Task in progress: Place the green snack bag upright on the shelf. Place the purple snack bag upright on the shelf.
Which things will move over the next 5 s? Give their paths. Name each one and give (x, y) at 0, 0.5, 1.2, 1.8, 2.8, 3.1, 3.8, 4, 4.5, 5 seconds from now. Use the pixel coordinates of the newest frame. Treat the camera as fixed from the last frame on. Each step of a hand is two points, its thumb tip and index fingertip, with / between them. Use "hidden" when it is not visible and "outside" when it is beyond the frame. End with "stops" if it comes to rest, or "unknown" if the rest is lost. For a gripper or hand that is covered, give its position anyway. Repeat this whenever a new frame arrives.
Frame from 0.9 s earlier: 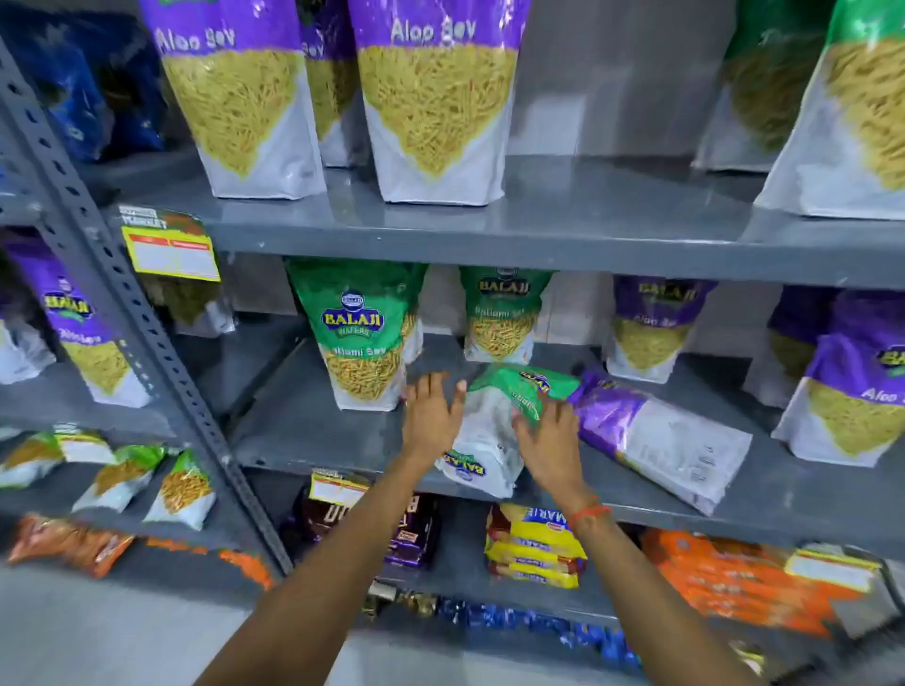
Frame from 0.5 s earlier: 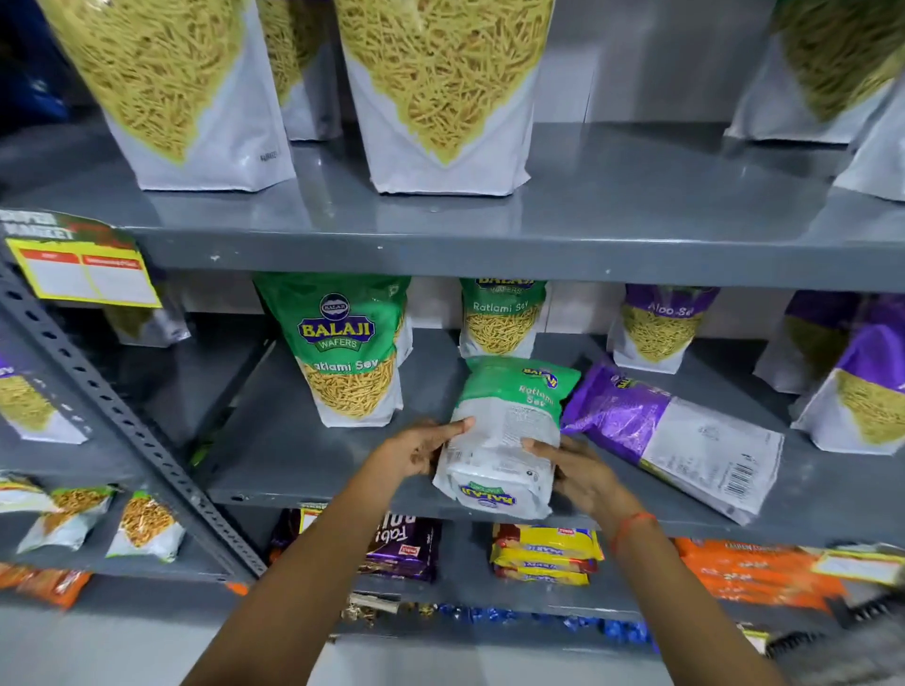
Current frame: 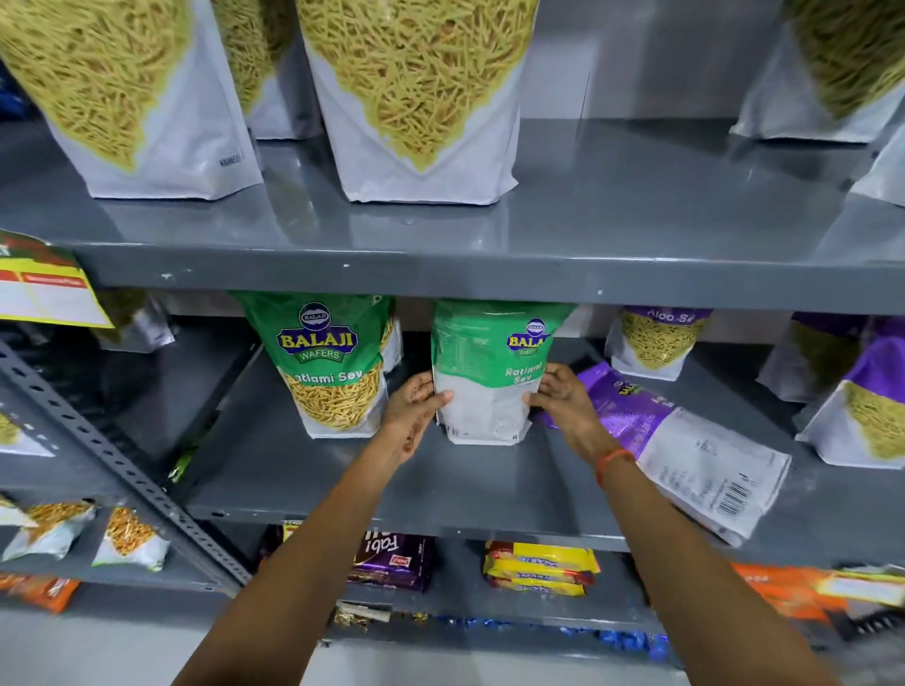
purple Balaji Aloo Sev bag: (679, 448) (679, 448) (679, 448) (654, 444) (711, 381) (719, 380) (698, 383) (719, 370) stops
purple Balaji Aloo Sev bag: (868, 400) (868, 400) (868, 400) (868, 400) (868, 400) (868, 400) (868, 400) (868, 400) (873, 374) outside
left hand: (452, 401)/(449, 380) (509, 436)/(480, 413) (441, 384)/(433, 369) (628, 448)/(622, 455) (729, 436)/(709, 415) (744, 425)/(691, 413) (660, 394)/(622, 367) (727, 410)/(691, 364) (879, 454)/(803, 404) outside
right hand: (531, 408)/(534, 377) (514, 459)/(499, 436) (517, 409)/(541, 375) (699, 410)/(695, 415) (753, 453)/(735, 427) (715, 487)/(689, 460) (751, 394)/(742, 379) (797, 400)/(817, 376) outside outside

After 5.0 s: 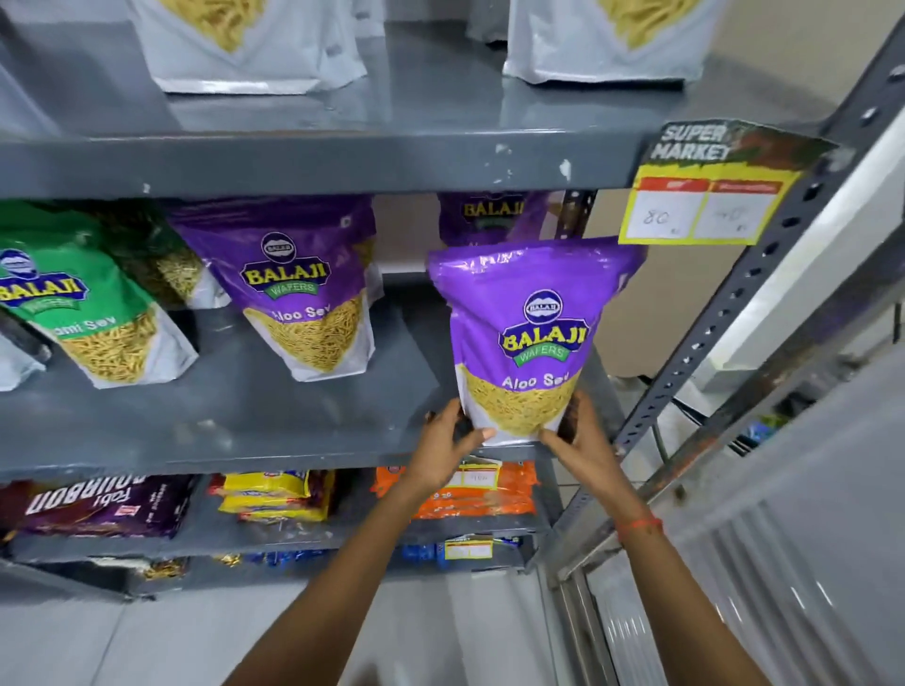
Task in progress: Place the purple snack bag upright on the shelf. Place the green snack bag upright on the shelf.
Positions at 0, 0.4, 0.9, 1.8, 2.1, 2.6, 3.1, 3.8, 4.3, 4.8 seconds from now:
green Balaji Ratlami Sev bag: (71, 300) (71, 300) (71, 300) (71, 300) (71, 300) (71, 300) (109, 296) (62, 361) (3, 369) (3, 369)
purple Balaji Aloo Sev bag: (294, 287) (294, 287) (294, 287) (320, 349) (317, 349) (295, 351) stops
green Balaji Ratlami Sev bag: (14, 354) (14, 354) (14, 354) (14, 354) (14, 354) (14, 354) (14, 354) (14, 354) (14, 354) outside
left hand: (492, 433)/(481, 408) (502, 427)/(487, 399) (404, 379)/(355, 330) (287, 441)/(286, 402) (285, 446)/(284, 406) (115, 388)/(70, 336) (95, 390)/(89, 348) (37, 462)/(43, 412) outside outside
right hand: (530, 426)/(549, 387) (532, 436)/(559, 391) (434, 389)/(453, 343) (338, 442)/(356, 406) (337, 445)/(357, 410) (118, 384)/(158, 333) (126, 381)/(166, 332) (47, 454)/(128, 405) outside outside

